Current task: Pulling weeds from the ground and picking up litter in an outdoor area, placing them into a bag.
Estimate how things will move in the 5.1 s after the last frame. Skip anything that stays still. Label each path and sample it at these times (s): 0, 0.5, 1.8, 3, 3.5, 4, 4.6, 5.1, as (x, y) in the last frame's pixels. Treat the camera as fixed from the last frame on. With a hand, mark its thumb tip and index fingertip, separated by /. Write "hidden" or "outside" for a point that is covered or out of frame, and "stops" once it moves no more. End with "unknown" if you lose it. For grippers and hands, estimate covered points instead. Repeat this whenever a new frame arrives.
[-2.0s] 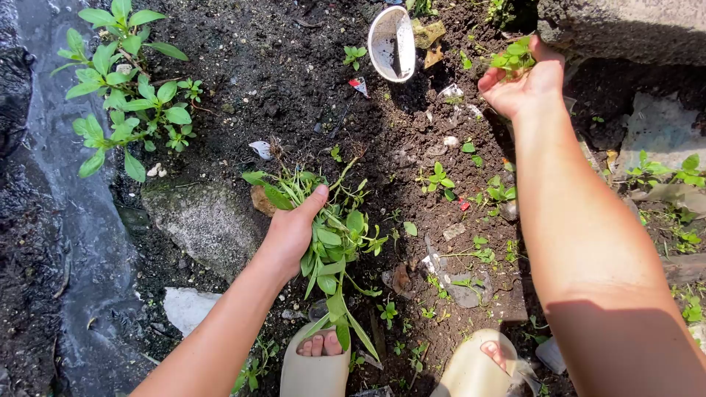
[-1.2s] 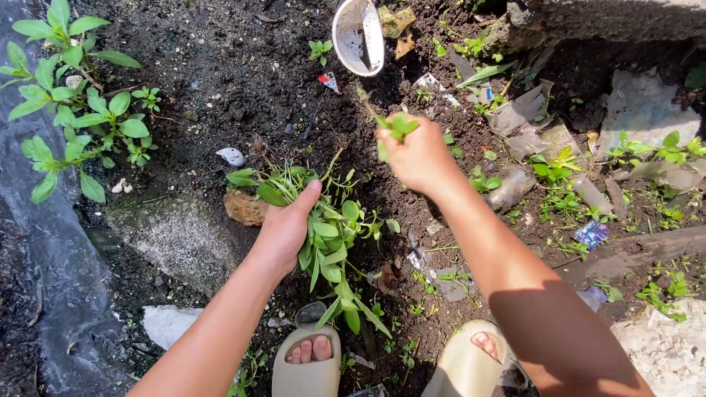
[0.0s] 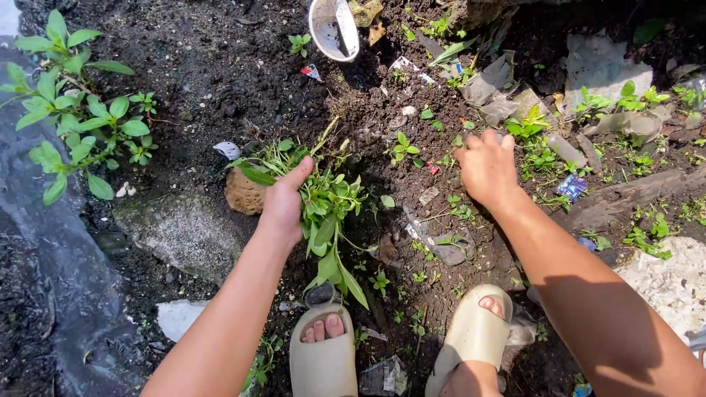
bunch of green weeds: (323, 202) (298, 208) (272, 211) (253, 257) (222, 244) (260, 234) (326, 194) (331, 210)
handful of small weeds: (404, 148) (404, 148) (409, 137) (289, 147) hidden hidden hidden hidden
left hand: (307, 159)/(316, 161) (278, 168)/(288, 168) (249, 166)/(263, 168) (228, 225)/(239, 220) (207, 210)/(236, 203) (254, 199)/(268, 205) (198, 168)/(158, 132) (142, 151)/(143, 164)
right hand: (471, 165)/(463, 159) (419, 122)/(423, 121) (410, 140)/(407, 136) (278, 155)/(280, 150) (234, 274)/(208, 228) (238, 199)/(243, 215) (322, 141)/(306, 146) (332, 154)/(321, 166)

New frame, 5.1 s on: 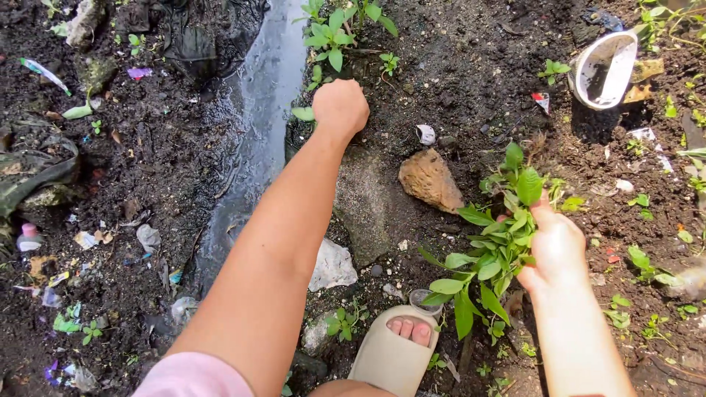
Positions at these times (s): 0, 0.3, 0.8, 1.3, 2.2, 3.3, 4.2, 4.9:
bunch of green weeds: (502, 237) (468, 236) (467, 230) (462, 219) (451, 207) (508, 196) (548, 231) (530, 250)
large leafy weed: (334, 46) (328, 46) (332, 41) (301, 31) outside (521, 165) (566, 207) hidden
left hand: (359, 98)/(350, 108) (350, 98)/(347, 113) (404, 58)/(393, 58) (341, 36)/(337, 26) outside (427, 109)/(434, 99) (397, 70)/(385, 44) (581, 133)/(579, 136)
right hand: (542, 188)/(517, 192) (497, 189)/(475, 197) (496, 184)/(475, 191) (490, 176)/(474, 193) (478, 161)/(460, 174) (536, 152)/(521, 156) (580, 203)/(558, 201) (584, 219)/(553, 221)

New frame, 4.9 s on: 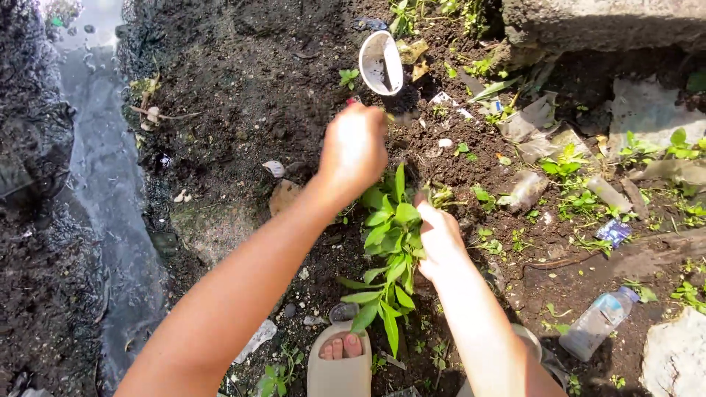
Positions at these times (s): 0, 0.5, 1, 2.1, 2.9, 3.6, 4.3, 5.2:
bunch of green weeds: (393, 237) (418, 205) (485, 236) (460, 221) (474, 232) outside hidden outside
white paper cup: (381, 63) (381, 63) (377, 64) (497, 150) (500, 164) outside hidden outside
left hand: (376, 131)/(377, 133) (440, 229)/(450, 204) (373, 103)/(373, 82) (377, 97)/(371, 79) (370, 80)/(361, 81) outside unknown
right hand: (415, 194)/(400, 204) (450, 179)/(437, 185) (522, 206)/(506, 208) (490, 173)/(481, 175) (501, 192)/(489, 195) outside unknown

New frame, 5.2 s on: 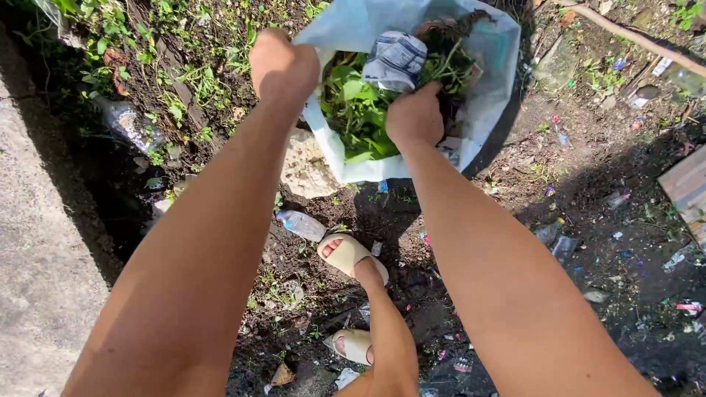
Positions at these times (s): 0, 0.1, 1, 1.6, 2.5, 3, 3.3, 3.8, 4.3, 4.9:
bunch of green weeds: (362, 108) (361, 126) stops
white paper cup: (394, 61) (372, 57) hidden hidden hidden hidden hidden hidden hidden hidden
white printed sack: (408, 86) (389, 90) (406, 91) (404, 71) (383, 72) (463, 46) stops
clear plastic bottle with blue cap: (301, 225) (301, 225) (301, 225) (301, 225) (301, 225) (301, 225) (301, 225) (306, 218) (239, 228) (236, 225)
left hand: (300, 50)/(289, 40) (288, 49)/(281, 47) (320, 54)/(307, 54) (336, 55)/(321, 54) (300, 132)/(268, 127) (166, 268)/(163, 266) (143, 335)/(141, 335) (238, 275)/(237, 273) (238, 276)/(236, 274) (234, 259)/(229, 258)
right hand: (405, 89)/(428, 88) (395, 92)/(422, 85) (344, 122)/(345, 122) (303, 109)/(326, 97) (374, 168)/(378, 135) (274, 225)/(260, 201) (262, 242)/(254, 223) (305, 224)/(310, 201) (244, 242)/(243, 235) (243, 239)/(240, 234)

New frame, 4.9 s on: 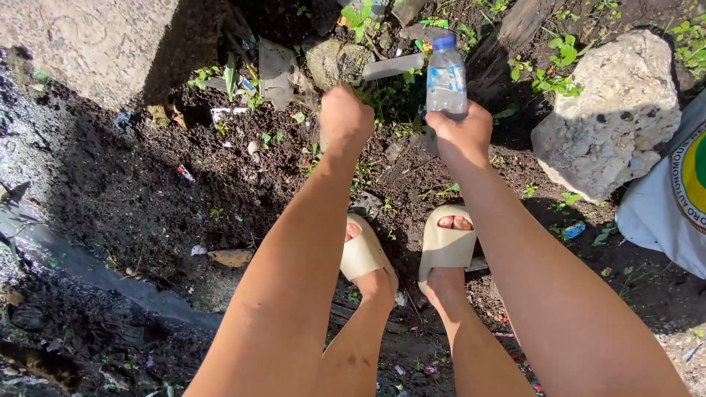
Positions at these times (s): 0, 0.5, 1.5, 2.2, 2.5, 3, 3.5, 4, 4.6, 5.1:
white printed sack: (671, 193) (671, 193) (671, 193) outside outside stops
clear plastic bottle with blue cap: (446, 86) (461, 128) outside outside outside hidden hidden hidden hidden hidden
blue foil wrapper: (431, 123) (434, 147) outside outside outside hidden hidden hidden hidden hidden
crumpled grey plastic wrapper: outside outside outside outside outside outside outside outside (264, 8) (269, 22)
translucent plastic tube: (393, 66) (393, 66) (393, 66) (393, 66) (393, 66) (393, 66) (393, 66) (378, 54) (359, 40) outside
left hand: (357, 108)/(351, 98) (377, 99)/(370, 91) unknown
right hand: (430, 115)/(433, 104) (444, 152)/(449, 146) unknown

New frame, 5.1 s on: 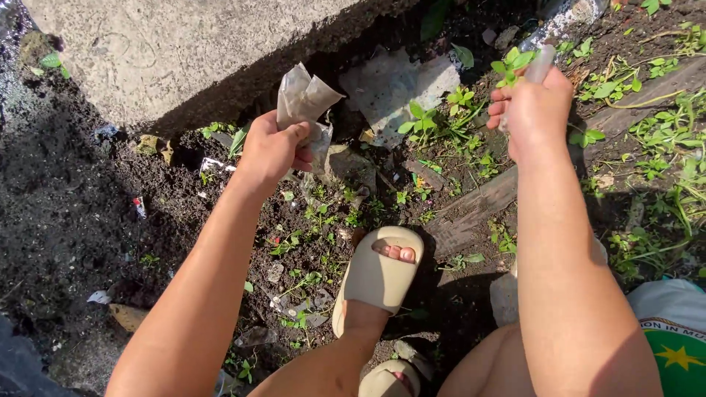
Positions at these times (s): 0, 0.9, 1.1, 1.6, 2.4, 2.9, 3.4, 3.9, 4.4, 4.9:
crumpled grey plastic wrapper: (306, 110) (333, 114) (341, 116) (336, 125) (342, 123) (343, 123) (343, 124) (340, 124) (319, 119) (336, 210)
translucent plastic tube: (538, 66) (486, 127) (458, 124) (484, 116) (436, 148) (563, 87) (458, 86) (489, 109) (457, 124) (420, 139)
small broad-leaved seedlings: (512, 66) (479, 102) (459, 94) (478, 100) (451, 132) (544, 73) (455, 76) (472, 101) (443, 106) (430, 123)
left hand: (305, 122)/(309, 124) (333, 126)/(336, 129) (337, 131)/(341, 133) (335, 137)/(338, 137) (340, 137)/(344, 138) (340, 139)/(344, 139) (340, 138)/(344, 138) (338, 137)/(342, 136) (318, 134)/(322, 135) (329, 217)/(310, 212)
right hand: (506, 80)/(511, 70) (479, 142)/(481, 138) (441, 140)/(458, 131) (465, 122)/(469, 119) (454, 158)/(452, 148) (524, 109)/(525, 95) (448, 104)/(459, 91) (476, 122)/(478, 114) (446, 138)/(447, 134) (420, 150)/(427, 146)

